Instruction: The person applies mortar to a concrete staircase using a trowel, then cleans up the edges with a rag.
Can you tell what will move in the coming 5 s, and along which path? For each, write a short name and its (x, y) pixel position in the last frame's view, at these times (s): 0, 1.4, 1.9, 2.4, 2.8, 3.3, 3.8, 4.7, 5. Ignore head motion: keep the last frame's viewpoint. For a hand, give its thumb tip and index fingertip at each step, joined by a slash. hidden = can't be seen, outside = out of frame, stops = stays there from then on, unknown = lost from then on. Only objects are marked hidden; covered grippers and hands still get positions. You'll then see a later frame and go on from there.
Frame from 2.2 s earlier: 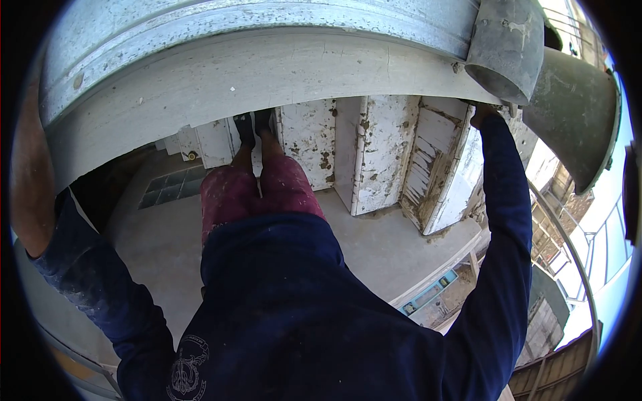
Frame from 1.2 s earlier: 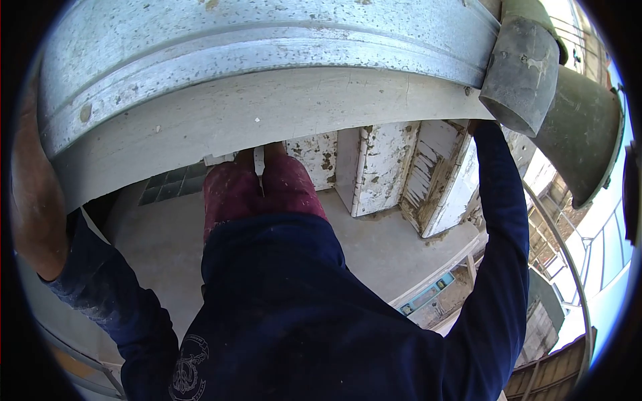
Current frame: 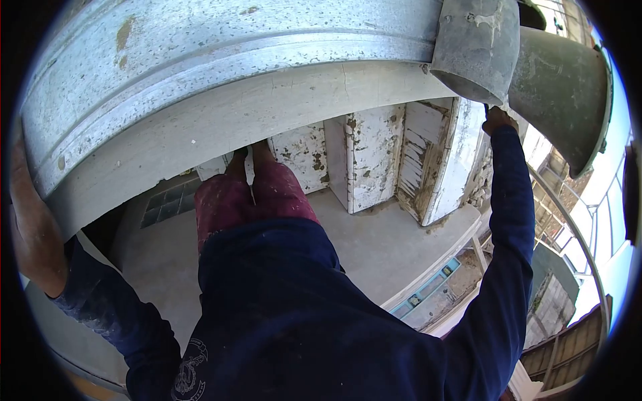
pointed trowel with wooden handle: (487, 109) hidden hidden hidden (345, 99) (300, 91) (262, 86) (260, 84) (265, 80)
right hand: (491, 121)/(493, 117) (364, 77)/(364, 63) (380, 77)/(379, 63) (371, 77)/(371, 63) (342, 108)/(345, 99) (290, 94)/(294, 88) (275, 93)/(279, 83) (279, 86)/(278, 82) (280, 82)/(283, 78)

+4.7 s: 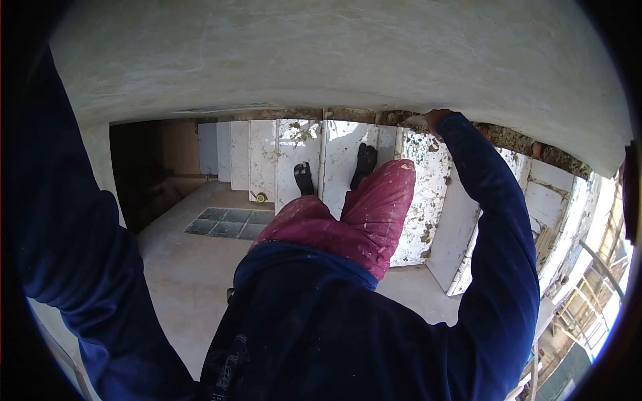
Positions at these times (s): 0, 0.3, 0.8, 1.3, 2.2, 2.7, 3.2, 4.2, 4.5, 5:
pointed trowel with wooden handle: (415, 122) (420, 121) (436, 133) (432, 119) (408, 123) (405, 124) (390, 121) (373, 131) (384, 131) (437, 196)
right hand: (437, 131)/(434, 127) (437, 128)/(439, 125) (451, 138)/(453, 139) (443, 123)/(445, 124) (421, 135)/(422, 135) (416, 134)/(417, 136) (404, 124)/(407, 125) (377, 138)/(379, 136) (390, 160)/(396, 154) (412, 219)/(412, 219)

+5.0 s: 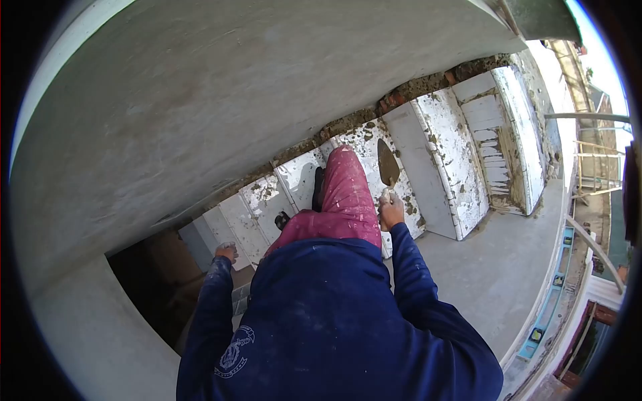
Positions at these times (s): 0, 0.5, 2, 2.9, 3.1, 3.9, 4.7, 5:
pointed trowel with wooden handle: (387, 168) (382, 136) (360, 121) (361, 137) (383, 136) (362, 210) (524, 306) (541, 239)
left hand: (232, 245)/(235, 243) (242, 217)/(244, 215) (226, 198)/(226, 198) (222, 201)/(221, 202) (229, 198)/(230, 197) (232, 208)/(231, 214) (291, 170)/(289, 172) (438, 107)/(436, 108)
right hand: (380, 199)/(381, 199) (384, 163)/(388, 155) (347, 135)/(353, 136) (350, 163)/(358, 158) (360, 156)/(370, 155) (343, 259)/(349, 255) (516, 274)/(514, 257) (524, 195)/(523, 188)

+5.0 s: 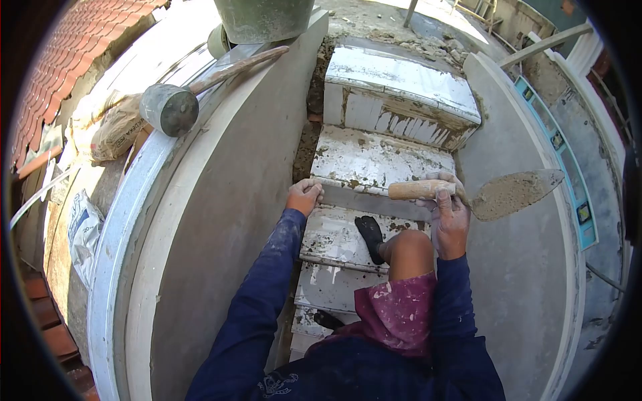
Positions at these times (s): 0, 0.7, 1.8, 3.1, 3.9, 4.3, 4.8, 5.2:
pointed trowel with wooden handle: (499, 197) (388, 107) (372, 98) (351, 115) (349, 118) (350, 118) (448, 124) (459, 147)
left hand: (320, 185)/(321, 185) (327, 74)/(325, 78) (326, 78)/(325, 80) (327, 81)/(325, 79) (335, 80)/(335, 75) (337, 81)/(339, 77) (341, 102)/(340, 94) (322, 269)/(317, 277)
right hand: (444, 189)/(440, 174) (346, 93)/(349, 80) (336, 85)/(340, 74) (342, 93)/(345, 79) (344, 95)/(347, 83) (349, 96)/(352, 83) (421, 139)/(422, 138) (444, 149)/(439, 150)

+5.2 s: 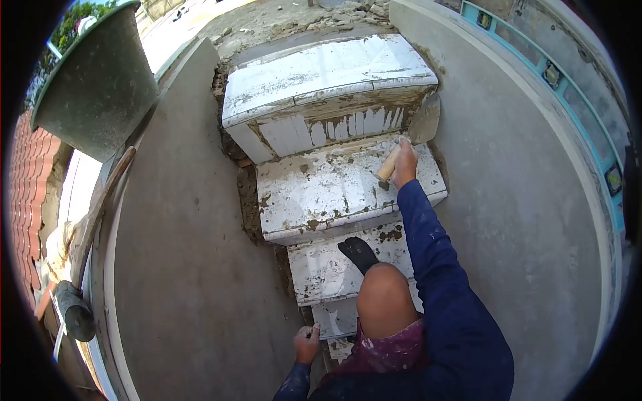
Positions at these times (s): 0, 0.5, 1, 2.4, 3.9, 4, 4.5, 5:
pointed trowel with wooden handle: (420, 126) (354, 233) (320, 266) (408, 171) (112, 392) (116, 387) (120, 385) hidden
left hand: (315, 326)/(314, 334) (303, 360)/(306, 353) unknown
right hand: (403, 138)/(397, 141) (347, 276)/(332, 271) (321, 295)/(325, 295) (392, 198)/(399, 198) (101, 386)/(86, 371) (102, 378)/(88, 365) (112, 383)/(103, 366) unknown

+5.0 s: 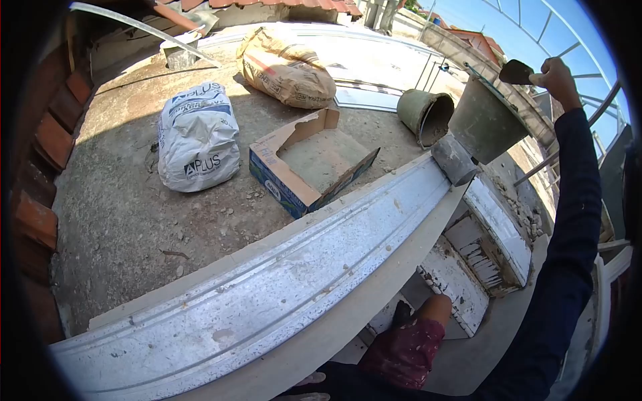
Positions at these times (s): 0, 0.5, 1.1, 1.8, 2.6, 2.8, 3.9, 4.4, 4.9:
pointed trowel with wooden handle: (519, 73) (528, 108) hidden hidden hidden hidden hidden hidden hidden
white APLUS cornice compound bag: (198, 138) (198, 138) (178, 148) (170, 141) hidden hidden (443, 312) (431, 325) (429, 325)
left hand: (306, 369)/(319, 348) (295, 375)/(307, 349) (271, 400)/(282, 372) outside unknown
right hand: (536, 75)/(547, 73) (534, 82)/(536, 78) (212, 137)/(203, 110) (187, 88)/(176, 84) unknown

